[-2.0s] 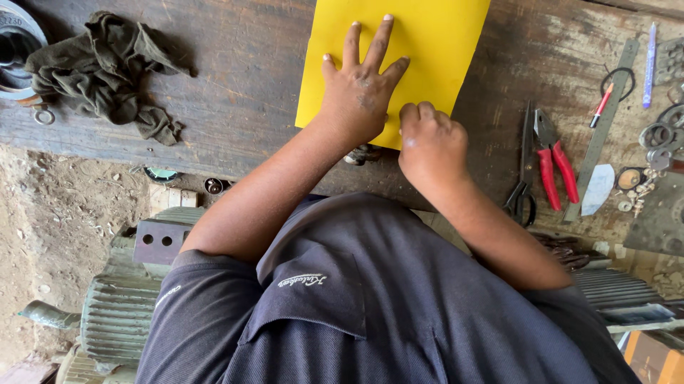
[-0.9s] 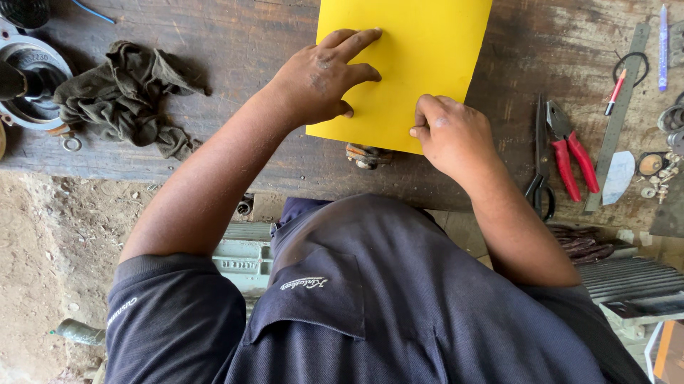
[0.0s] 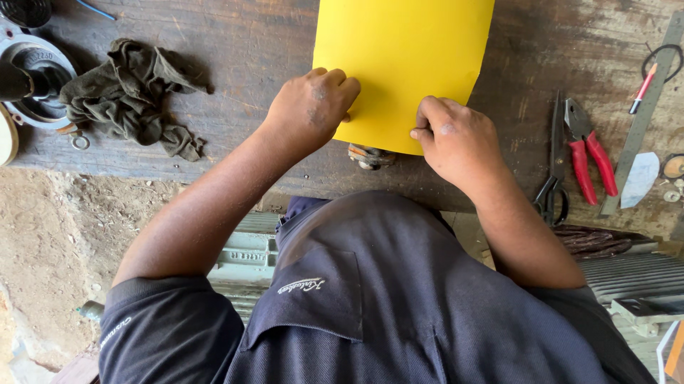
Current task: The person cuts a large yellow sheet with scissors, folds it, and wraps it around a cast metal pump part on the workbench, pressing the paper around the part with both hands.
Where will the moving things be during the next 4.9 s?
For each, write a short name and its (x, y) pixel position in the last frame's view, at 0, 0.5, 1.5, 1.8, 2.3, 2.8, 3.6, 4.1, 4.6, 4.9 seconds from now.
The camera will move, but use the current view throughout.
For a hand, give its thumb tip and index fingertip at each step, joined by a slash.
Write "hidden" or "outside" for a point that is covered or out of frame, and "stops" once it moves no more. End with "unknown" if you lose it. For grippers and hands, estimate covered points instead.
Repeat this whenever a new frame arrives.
left hand: (344, 113)/(343, 94) (345, 114)/(332, 95) (343, 118)/(341, 115) (348, 115)/(334, 103) (348, 113)/(330, 86) (342, 92)/(341, 99) (353, 114)/(328, 89) (339, 93)/(340, 98) (347, 112)/(357, 98) (338, 117)/(371, 101)
right hand: (414, 132)/(429, 124) (414, 132)/(429, 122) (420, 130)/(425, 129) (420, 130)/(426, 129) (421, 128)/(443, 114) (428, 122)/(433, 112) (423, 127)/(447, 118) (423, 126)/(435, 112) (421, 129)/(428, 121) (420, 138)/(417, 125)

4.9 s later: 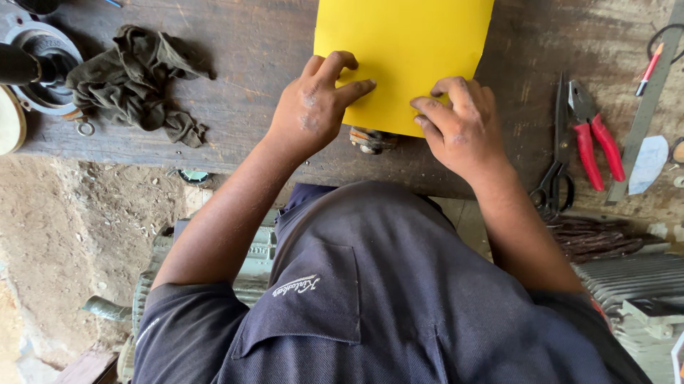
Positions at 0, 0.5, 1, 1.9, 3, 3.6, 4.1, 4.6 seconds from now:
large yellow sheet: (402, 47) (397, 60) (394, 63) (393, 64) (393, 67) (395, 61) (391, 57) (389, 43)
left hand: (337, 99)/(370, 82) (336, 113)/(362, 85) (337, 109)/(352, 83) (333, 111)/(319, 83) (329, 116)/(314, 97) (331, 122)/(305, 90) (329, 120)/(297, 94) (334, 103)/(339, 79)
right hand: (420, 120)/(417, 106) (417, 130)/(416, 113) (419, 133)/(416, 115) (408, 135)/(405, 117) (404, 138)/(400, 117) (407, 135)/(400, 114) (406, 132)/(399, 112) (405, 126)/(401, 106)

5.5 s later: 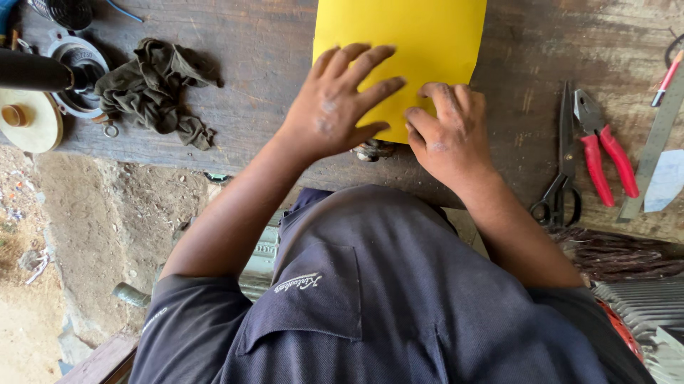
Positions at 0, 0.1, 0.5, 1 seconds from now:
large yellow sheet: (400, 51) (400, 50) (403, 43) (408, 37)
left hand: (379, 128)/(397, 78) (395, 136)/(420, 66) (409, 131)/(425, 46) (414, 129)/(430, 48)

